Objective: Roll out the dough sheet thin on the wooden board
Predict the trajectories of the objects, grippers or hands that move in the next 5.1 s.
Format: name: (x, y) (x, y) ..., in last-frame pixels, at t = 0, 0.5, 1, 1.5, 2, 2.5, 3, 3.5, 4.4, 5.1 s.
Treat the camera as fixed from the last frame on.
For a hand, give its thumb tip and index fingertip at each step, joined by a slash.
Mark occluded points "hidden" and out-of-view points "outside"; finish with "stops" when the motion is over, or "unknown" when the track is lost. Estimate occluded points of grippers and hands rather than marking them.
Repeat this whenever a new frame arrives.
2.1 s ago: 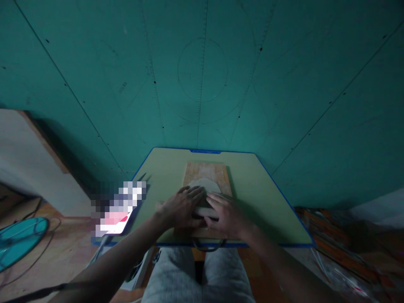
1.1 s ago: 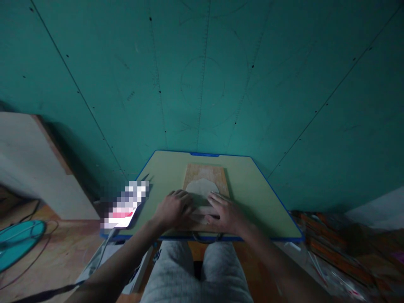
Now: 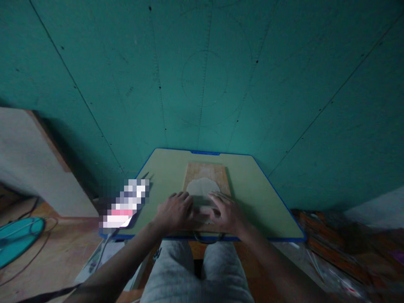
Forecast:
wooden rolling pin: (195, 209) (196, 209) (203, 209) (205, 209) (205, 208) (203, 211) (202, 208) (203, 209) (203, 211) (203, 194)
left hand: (192, 207)/(190, 208) (193, 208)/(192, 208) (201, 211)/(201, 209) (201, 207)/(199, 206) (200, 208)/(199, 206) (198, 211)/(198, 210) (187, 206)/(185, 206) (187, 209)/(185, 207) (194, 212)/(189, 195) (197, 177)/(190, 172)
right hand: (213, 211)/(205, 196) (212, 209)/(211, 207) (221, 209)/(220, 211) (222, 209)/(221, 210) (222, 208)/(221, 209) (222, 210)/(220, 211) (222, 205)/(220, 206) (221, 206)/(220, 208) (219, 208)/(214, 195) (219, 179)/(215, 175)

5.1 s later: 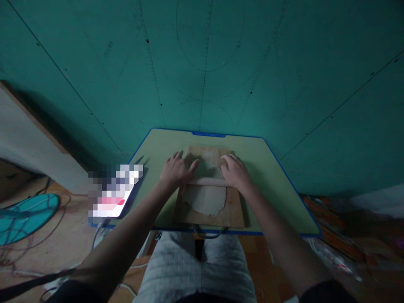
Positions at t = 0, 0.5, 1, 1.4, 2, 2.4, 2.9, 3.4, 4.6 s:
wooden rolling pin: (205, 181) (205, 186) (203, 198) (205, 201) (207, 184) (206, 174) (205, 185) (203, 196) (219, 204)
left hand: (198, 162)/(190, 157) (198, 174)/(190, 160) (197, 202)/(191, 183) (193, 205)/(190, 193) (202, 172)/(195, 167) (197, 154)/(194, 156) (196, 170)/(190, 168) (206, 170)/(208, 162) (236, 173)/(230, 169)
right hand: (224, 165)/(219, 160) (219, 174)/(219, 161) (221, 195)/(220, 180) (221, 206)/(220, 191) (221, 172)/(219, 169) (222, 159)/(220, 158) (218, 183)/(219, 173) (185, 245)/(186, 246) (202, 267)/(210, 276)

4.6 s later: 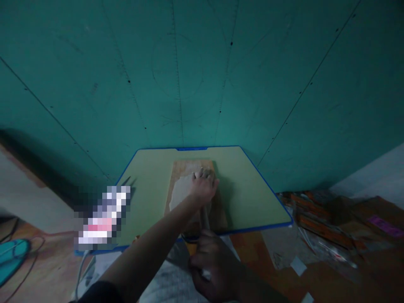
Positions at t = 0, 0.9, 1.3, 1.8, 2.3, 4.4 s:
wooden rolling pin: (205, 210) (206, 209) (212, 211) (193, 206) (199, 205) (187, 202)
left hand: (217, 180)/(213, 178) (224, 180)/(219, 178) (235, 180)/(224, 180) (199, 180)/(200, 173) unknown
right hand: (191, 274)/(200, 280) (185, 264)/(185, 264) (217, 261)/(203, 256) (163, 274)/(172, 267) (168, 263)/(179, 256) (216, 255)/(212, 270)

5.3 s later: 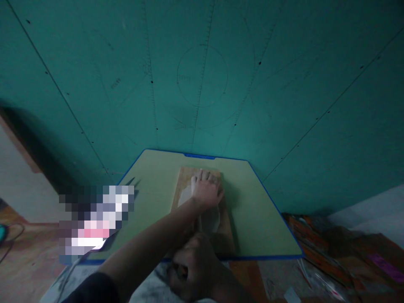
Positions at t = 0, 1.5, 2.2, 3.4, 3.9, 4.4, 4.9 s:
wooden rolling pin: (201, 215) (189, 210) (197, 213) (196, 210) (195, 209) (183, 207) (182, 208)
left hand: (224, 190)/(217, 182) (198, 187)/(209, 182) (210, 186)/(211, 182) (214, 181)/(206, 179) (207, 183)/(207, 179) (190, 179)/(191, 173) (186, 179)/(187, 172)
right hand: (169, 273)/(181, 275) (159, 263)/(163, 262) (165, 265)/(171, 264) (169, 256)/(170, 256) (163, 256)/(169, 259) (141, 258)/(146, 254) (160, 274)/(157, 262)

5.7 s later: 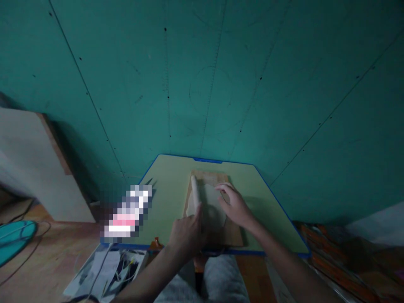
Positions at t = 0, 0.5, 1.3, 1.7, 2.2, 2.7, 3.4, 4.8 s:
wooden rolling pin: (197, 203) (203, 207) (199, 206) (206, 203) (204, 195) (202, 190) (202, 192) (201, 195)
left hand: (206, 226)/(202, 207) (200, 232)/(204, 212) (187, 223)/(195, 205) (192, 199)/(190, 198) (203, 184)/(200, 185) (203, 175)/(200, 177) (203, 183)/(200, 184) (202, 188)/(199, 189)
right hand: (220, 197)/(213, 191) (204, 189)/(200, 184) (206, 191)/(203, 182) (217, 205)/(220, 192) (211, 189)/(216, 181) (207, 180)/(207, 176) (207, 184)/(206, 182) (208, 187)/(206, 185)

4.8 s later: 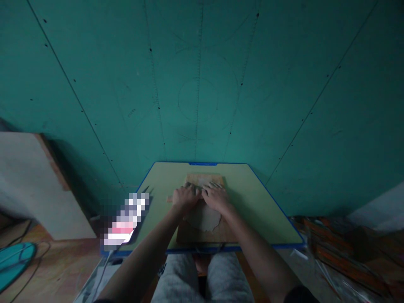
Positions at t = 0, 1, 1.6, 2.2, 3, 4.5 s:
wooden rolling pin: (197, 198) (199, 194) (198, 187) (199, 186) (199, 190) (203, 197)
left hand: (197, 191)/(195, 192) (199, 186)/(195, 187) (193, 169)/(193, 172) (193, 169)/(192, 174) (193, 178)/(190, 178) (197, 190)/(193, 193)
right hand: (203, 189)/(202, 188) (204, 191)/(208, 183) (205, 173)/(206, 174) (207, 170)/(206, 173) (209, 180)/(208, 176) (213, 190)/(213, 190)

